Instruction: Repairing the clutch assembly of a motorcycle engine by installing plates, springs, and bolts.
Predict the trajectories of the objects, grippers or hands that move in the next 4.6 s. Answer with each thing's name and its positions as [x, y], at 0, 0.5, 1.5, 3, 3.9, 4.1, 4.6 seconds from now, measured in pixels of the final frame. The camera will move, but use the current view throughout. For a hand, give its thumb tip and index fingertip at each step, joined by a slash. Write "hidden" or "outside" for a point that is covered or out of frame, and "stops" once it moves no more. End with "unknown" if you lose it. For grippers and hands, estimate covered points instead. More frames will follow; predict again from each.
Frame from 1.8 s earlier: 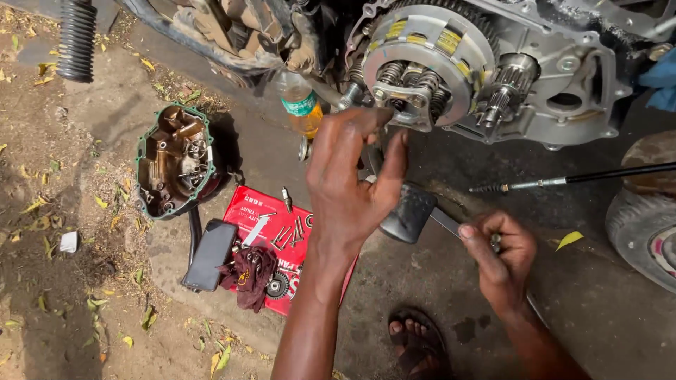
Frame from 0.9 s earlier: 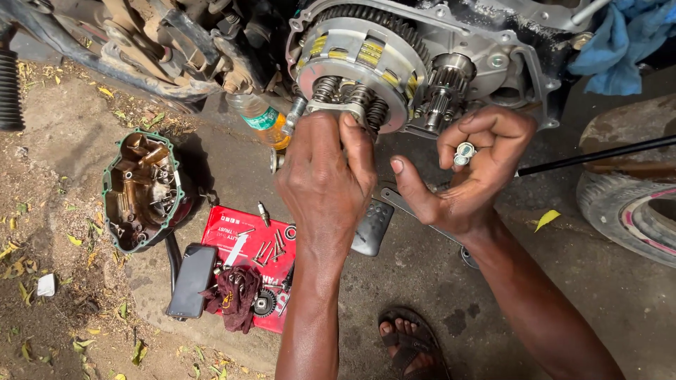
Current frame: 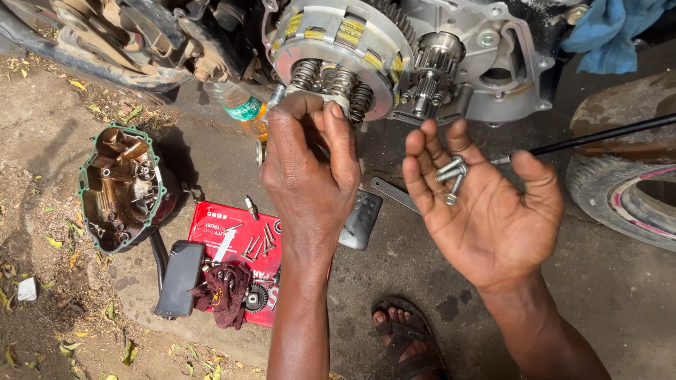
bunch of silver bolts: [452, 176] [468, 191] [459, 221] [462, 98] [413, 257] [411, 256] [417, 260]
silver flange bolt: hidden hidden [320, 122] [285, 222] hidden hidden hidden
square metal clutch lifter plate: [320, 100] [335, 99] [330, 102] [357, 102] hidden hidden hidden
left hand: [331, 105]/[319, 109] [344, 115]/[328, 96] [333, 130]/[313, 134] [289, 214]/[293, 198] [365, 261]/[366, 254] [405, 282]/[397, 257] [406, 282]/[403, 266]
right hand: [521, 154]/[459, 130] [557, 167]/[470, 144] [592, 326]/[458, 219] [393, 115]/[438, 80] [492, 229]/[398, 218] [500, 235]/[401, 226] [494, 236]/[406, 220]

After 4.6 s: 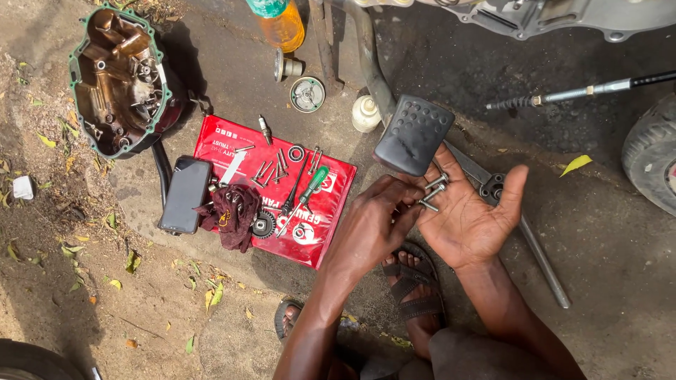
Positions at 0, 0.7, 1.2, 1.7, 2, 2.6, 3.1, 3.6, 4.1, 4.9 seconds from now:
bunch of silver bolts: [434, 191] [398, 197] [378, 202] [382, 195] [381, 196] [382, 199] [384, 203] [361, 196] hidden hidden
silver flange bolt: hidden hidden hidden [350, 198] [334, 201] [309, 206] [290, 210] stops
silver flange bolt: hidden hidden hidden hidden hidden hidden hidden hidden [284, 196] [359, 13]
left hand: [420, 213]/[419, 196] [356, 186]/[359, 156] [315, 196]/[309, 201] [350, 196]/[350, 198] [362, 196]/[362, 196] [318, 196]/[303, 205] [368, 219]/[375, 192] [308, 210]/[305, 198] [288, 198]/[282, 188] [373, 10]/[370, 3]
right hand: [530, 172]/[431, 145] [429, 160]/[373, 171] [405, 164]/[355, 182] [416, 157]/[361, 171] [416, 156]/[359, 174] [417, 157]/[360, 173] [404, 166]/[365, 181] [361, 203]/[359, 195] [358, 230]/[375, 232] [457, 4]/outside

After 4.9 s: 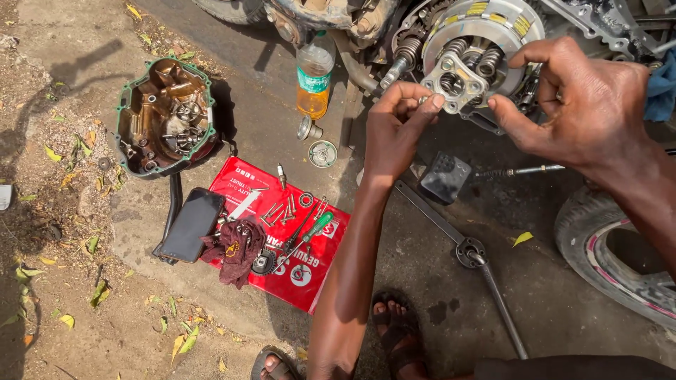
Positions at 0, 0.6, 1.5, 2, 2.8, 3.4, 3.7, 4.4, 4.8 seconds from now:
silver flange bolt: [426, 100] [448, 88] hidden hidden [456, 86] [457, 92] [457, 89] [473, 85] [482, 83]
square metal clutch lifter plate: [453, 82] [469, 71] [455, 74] [451, 76] [453, 76] [454, 75] [454, 75] [453, 71] [469, 85]
left hand: [438, 100]/[432, 96] [470, 97]/[461, 77] [498, 92]/[501, 77] [485, 90]/[492, 76] [477, 91]/[474, 78] [487, 93]/[478, 72] [483, 93]/[478, 70] [493, 87]/[498, 71] [540, 258]/[530, 224]
right hand: [502, 102]/[519, 61] [497, 88]/[561, 14] [487, 102]/[527, 41] [482, 103]/[521, 43] [477, 101]/[528, 32] [477, 103]/[528, 36] [476, 103]/[526, 37] [476, 100]/[527, 35] [568, 211]/[488, 225]

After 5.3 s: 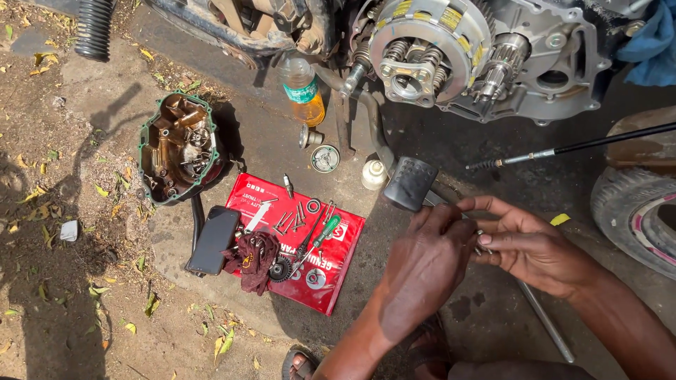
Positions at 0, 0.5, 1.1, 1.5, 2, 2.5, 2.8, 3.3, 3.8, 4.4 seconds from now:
bunch of silver bolts: [478, 243] [454, 262] [435, 276] [414, 266] hidden hidden hidden hidden hidden hidden
silver flange bolt: hidden hidden hidden hidden hidden [385, 109] [388, 94] [388, 100] [394, 96] hidden
square metal clutch lifter plate: [408, 81] [408, 81] [408, 81] [408, 81] [408, 81] [408, 81] [408, 81] [400, 89] [400, 93] [397, 100]
left hand: [462, 249]/[469, 232] [471, 225]/[462, 209] [330, 287]/[319, 276] [313, 274]/[311, 273] [308, 278]/[304, 275] [390, 122]/[381, 110] [388, 104]/[380, 94] [392, 106]/[386, 88] [391, 107]/[384, 91] [394, 104]/[390, 87]
right hand: [487, 235]/[461, 210] [460, 232]/[448, 217] [428, 258]/[427, 256] [402, 248]/[402, 245] [367, 262]/[364, 259] [490, 162]/[500, 154] [437, 132]/[455, 121] [418, 101]/[377, 100] [420, 104]/[384, 104] [409, 113]/[389, 124]

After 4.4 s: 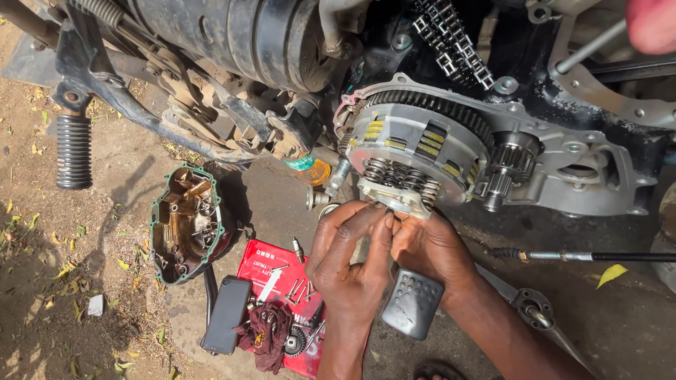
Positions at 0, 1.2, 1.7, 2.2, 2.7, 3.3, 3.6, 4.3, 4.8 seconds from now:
silver flange bolt: hidden hidden hidden hidden hidden hidden hidden outside [370, 241]
square metal clutch lifter plate: [394, 198] [392, 201] [379, 212] [608, 215] [599, 224] hidden hidden [358, 229] [358, 229]
left hand: [386, 217]/[378, 205] [382, 217]/[383, 207] [373, 220]/[344, 194] [500, 243]/[493, 211] [492, 260]/[473, 233] [488, 289]/[487, 274] [312, 354]/[312, 353] outside [366, 256]/[357, 240]
right hand: [411, 203]/[389, 213] [411, 199]/[377, 198] [424, 256]/[412, 253] [666, 214]/[662, 183] outside [524, 336]/[512, 320] outside outside/[393, 374] [419, 224]/[382, 227]

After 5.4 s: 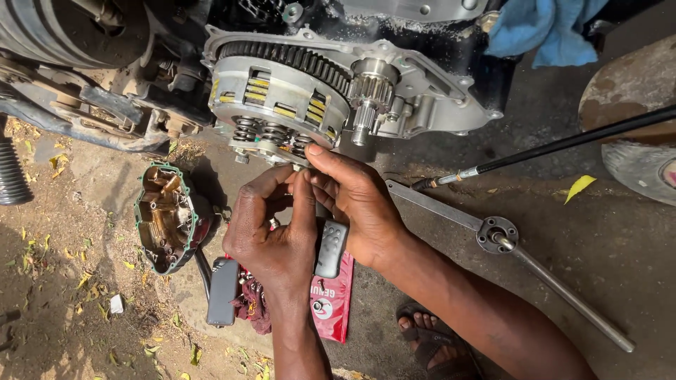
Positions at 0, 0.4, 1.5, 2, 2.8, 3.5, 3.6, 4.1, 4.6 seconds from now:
square metal clutch lifter plate: [270, 153] [268, 148] [268, 148] [259, 152] [271, 158] [264, 153] [261, 150] [262, 155] [251, 159]
left hand: [302, 171]/[289, 166] [298, 167]/[288, 161] [301, 176]/[296, 165] [305, 167]/[287, 145] [302, 182]/[273, 181] [295, 174]/[280, 170] [298, 182]/[291, 172] [299, 182]/[294, 172] [294, 179]/[281, 175]
right hand: [318, 150]/[309, 147] [319, 148]/[312, 144] [322, 151]/[308, 143] [361, 173]/[346, 170] [344, 170]/[325, 163] [316, 153]/[305, 146] [315, 153]/[305, 149] [317, 155]/[307, 147] [319, 154]/[304, 163]

